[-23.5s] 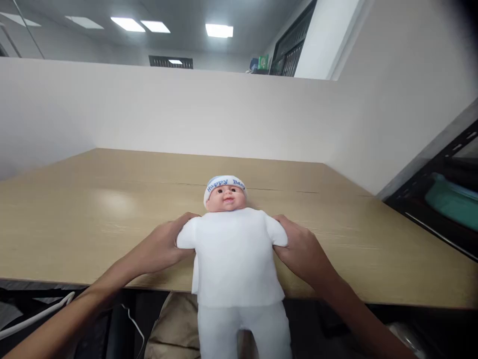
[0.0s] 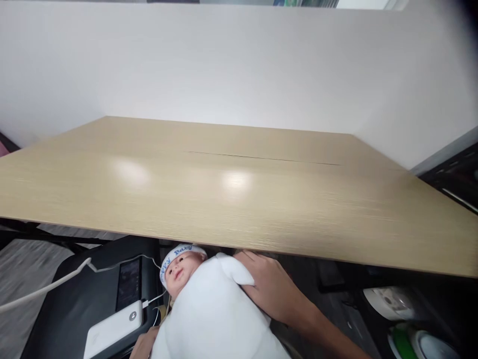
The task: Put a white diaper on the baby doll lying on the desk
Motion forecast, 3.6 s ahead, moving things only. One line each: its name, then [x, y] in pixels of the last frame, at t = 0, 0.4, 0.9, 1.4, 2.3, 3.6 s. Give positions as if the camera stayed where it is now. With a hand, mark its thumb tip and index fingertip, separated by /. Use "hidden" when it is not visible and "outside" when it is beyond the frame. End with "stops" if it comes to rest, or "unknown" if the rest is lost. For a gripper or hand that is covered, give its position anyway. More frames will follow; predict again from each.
baby doll in white clothes: [213, 329] [231, 334] [265, 242] [250, 205] [243, 159] [243, 151]
left hand: [189, 320]/[186, 297] [180, 332]/[181, 303] [206, 225]/[215, 203] [213, 195]/[215, 183] [222, 155]/[219, 145] [244, 292]/[241, 287]
right hand: [245, 277]/[237, 273] [291, 295]/[273, 277] [305, 221]/[306, 212] [279, 196]/[282, 197] [265, 159]/[266, 155] [294, 275]/[287, 274]

